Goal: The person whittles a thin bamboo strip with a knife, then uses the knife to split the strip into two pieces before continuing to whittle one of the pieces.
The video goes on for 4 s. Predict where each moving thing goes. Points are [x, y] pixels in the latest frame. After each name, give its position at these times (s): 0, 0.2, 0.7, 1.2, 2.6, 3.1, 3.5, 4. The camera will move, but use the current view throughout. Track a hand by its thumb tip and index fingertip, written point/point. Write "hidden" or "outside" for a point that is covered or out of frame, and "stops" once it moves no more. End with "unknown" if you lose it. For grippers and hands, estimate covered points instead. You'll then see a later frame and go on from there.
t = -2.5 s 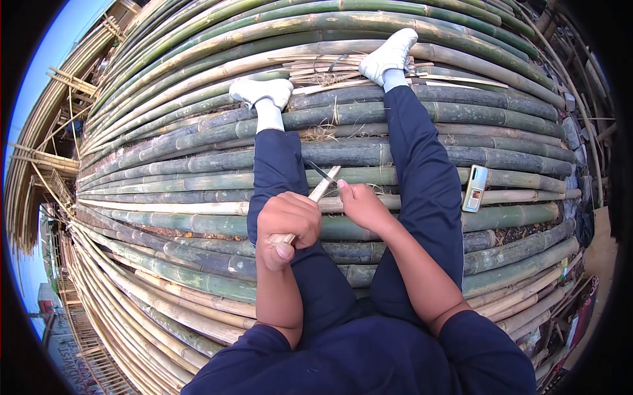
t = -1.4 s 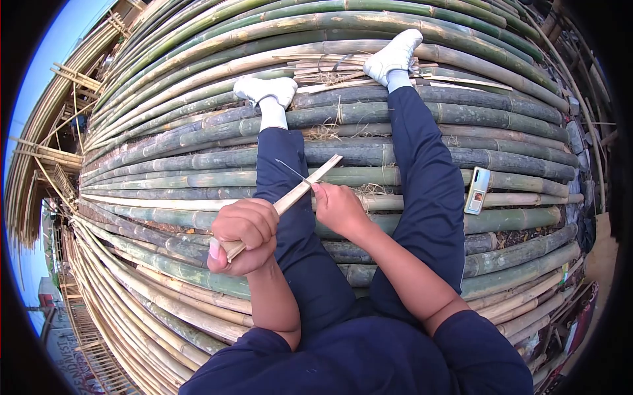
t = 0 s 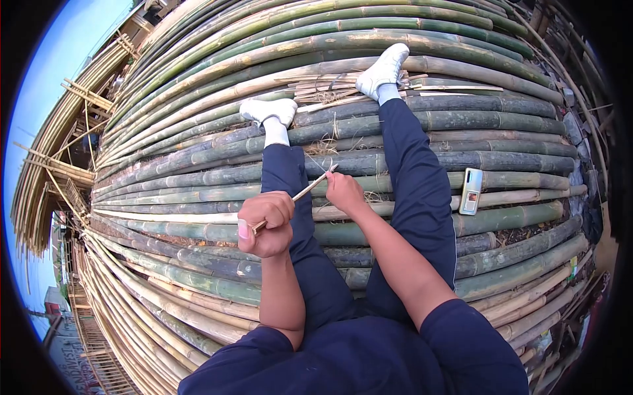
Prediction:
thin bamboo strip: [296, 198] [295, 197] [291, 196] [284, 200] [278, 184] [268, 184] [273, 183] [272, 193]
green-handled knife: [325, 174] [325, 172] [321, 173] [326, 176] [330, 178] [324, 175] [322, 168] [334, 185]
left hand: [244, 227]/[268, 227] [236, 223]/[265, 226] [235, 224]/[264, 227] [225, 227]/[256, 231] [219, 220]/[255, 222] [208, 218]/[242, 220] [219, 216]/[253, 219] [198, 218]/[245, 225]
right hand: [328, 172]/[333, 184] [328, 171]/[333, 183] [324, 172]/[330, 184] [328, 171]/[332, 192] [331, 181]/[338, 185] [326, 178]/[334, 181] [324, 173]/[331, 173] [335, 189]/[342, 189]

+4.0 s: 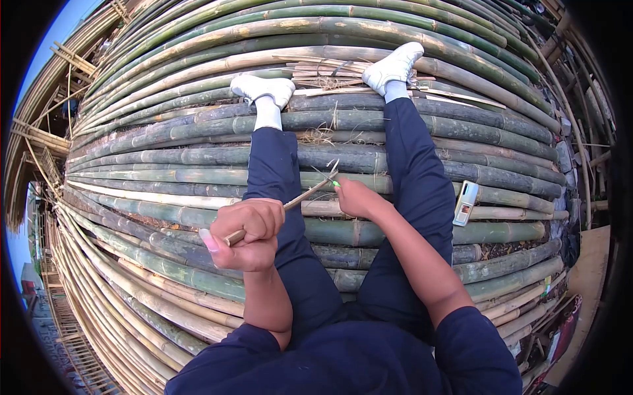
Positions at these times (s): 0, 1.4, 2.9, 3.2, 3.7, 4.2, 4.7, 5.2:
thin bamboo strip: [290, 205] [308, 215] [300, 214] [304, 216] [307, 215] [304, 221] [279, 222] [276, 217]
green-handled knife: [334, 184] [328, 202] [336, 210] [345, 207] [347, 207] [346, 209] [342, 193] [343, 192]
left hand: [192, 238]/[249, 241] [251, 266]/[291, 239] [240, 251]/[283, 236] [223, 245]/[271, 235] [225, 246]/[274, 239] [208, 251]/[257, 243] [179, 283]/[233, 263] [178, 270]/[230, 254]
right hand: [335, 188]/[341, 188] [334, 210]/[335, 209] [342, 217]/[344, 215] [347, 220]/[350, 215] [351, 219]/[353, 215] [351, 218]/[353, 215] [346, 202]/[349, 199] [346, 201]/[347, 200]

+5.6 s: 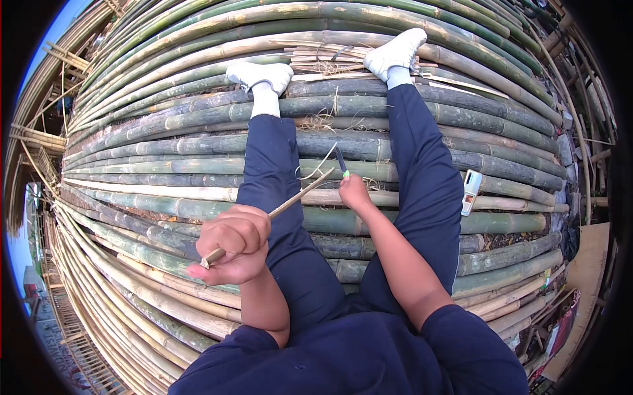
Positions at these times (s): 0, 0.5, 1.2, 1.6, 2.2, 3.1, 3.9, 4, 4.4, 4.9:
thin bamboo strip: [276, 212] [290, 203] [305, 207] [317, 207] [316, 204] [310, 215] [316, 202] [314, 206] [315, 193] [314, 201]
green-handled knife: [345, 173] [363, 161] [372, 149] [371, 151] [319, 212] [314, 201] [350, 185] [341, 202] [339, 198] [335, 197]
left hand: [177, 273]/[231, 253] [206, 277]/[255, 252] [218, 298]/[266, 265] [233, 287]/[281, 257] [231, 288]/[281, 255] [221, 283]/[270, 255] [260, 273]/[290, 253] [245, 286]/[285, 261] [253, 263]/[279, 245] unknown
right hand: [343, 179]/[345, 182] [363, 165]/[357, 173] [356, 177]/[363, 157] [351, 174]/[357, 159] [321, 223]/[336, 229] [325, 218]/[332, 215] [353, 200]/[361, 201] [347, 210]/[357, 213] [346, 209]/[350, 203] [339, 209]/[333, 219]

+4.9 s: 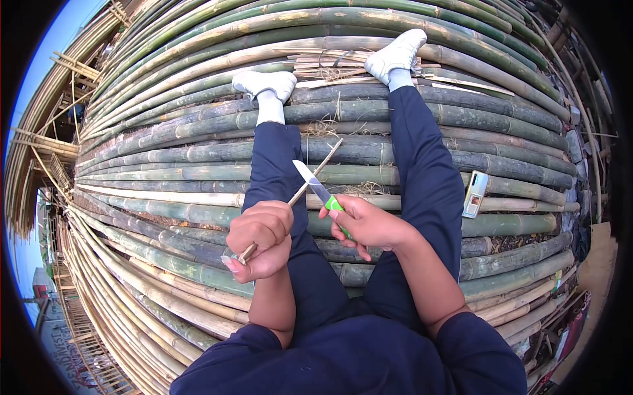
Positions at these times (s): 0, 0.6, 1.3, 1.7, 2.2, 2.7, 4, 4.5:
thin bamboo strip: [299, 205] [295, 215] [301, 212] [295, 210] [286, 210] [297, 213] [274, 211] [283, 224]
green-handled knife: [329, 201] [321, 216] [335, 191] [335, 188] [338, 183] [343, 180] [292, 200] [328, 182]
right hand: [333, 213]/[328, 222] [327, 229]/[340, 229] [336, 203]/[344, 204] [336, 194]/[343, 197] [339, 189]/[347, 197] [344, 186]/[351, 194] [296, 208]/[310, 210] [341, 202]/[341, 195]

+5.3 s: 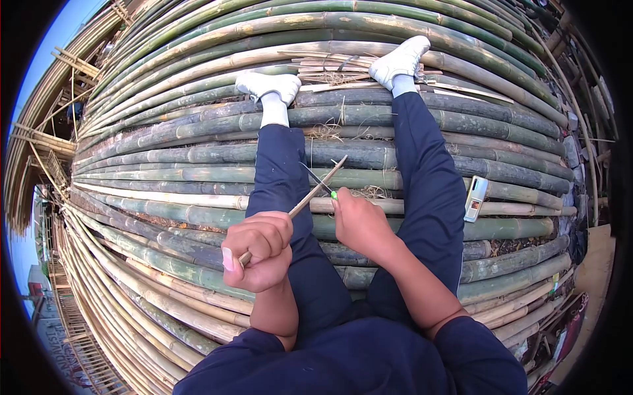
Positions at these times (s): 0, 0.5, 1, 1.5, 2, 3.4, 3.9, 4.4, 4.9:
thin bamboo strip: [296, 210] [300, 209] [308, 214] [311, 212] [304, 212] hidden [309, 207] [281, 221] [281, 210]
green-handled knife: [332, 194] [340, 191] [337, 196] [348, 174] [353, 178] [344, 176] [348, 176] [347, 174] [349, 171]
left hand: [231, 262]/[259, 261] [223, 254]/[257, 250] [247, 262]/[269, 256] [241, 266]/[273, 253] [244, 255]/[269, 252] unknown
right hand: [336, 205]/[344, 208] [343, 201]/[350, 204] [341, 205]/[349, 208] [353, 184]/[356, 180] [355, 187]/[358, 185] [346, 185]/[352, 185] [352, 185]/[355, 184] [346, 182]/[353, 183] [353, 182]/[355, 179]

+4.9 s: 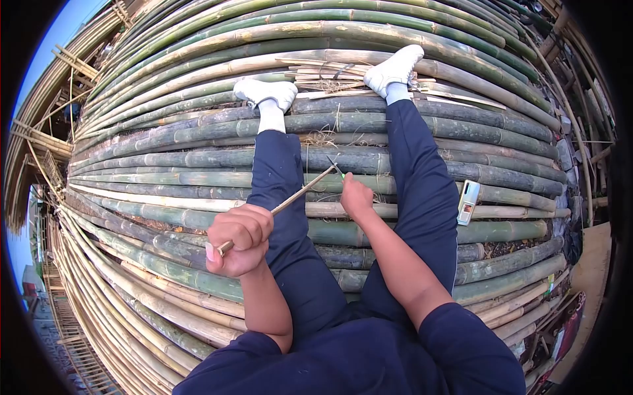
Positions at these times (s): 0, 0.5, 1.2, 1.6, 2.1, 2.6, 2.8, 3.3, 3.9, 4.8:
thin bamboo strip: [280, 207] [282, 203] [282, 204] [287, 191] [280, 198] [274, 211] [279, 212] [289, 209] [291, 205] [295, 218]
green-handled knife: [343, 176] [344, 172] [341, 176] [344, 167] [341, 174] [343, 180] [344, 187] [335, 193] [343, 192] [336, 203]
left hand: [213, 249]/[240, 247] [208, 254]/[241, 252] [213, 257]/[245, 254] [230, 241]/[255, 239] [211, 234]/[240, 242] [195, 250]/[229, 255] [202, 232]/[236, 243] [217, 239]/[246, 245] [214, 244]/[253, 244] [229, 245]/[255, 251]
right hand: [348, 187]/[349, 184] [349, 186]/[350, 180] [346, 189]/[346, 184] [346, 175]/[349, 173] [347, 179]/[349, 176] [346, 188]/[350, 188] [346, 194]/[351, 194] [337, 200]/[343, 202] [345, 203]/[347, 199] [342, 213]/[342, 207]

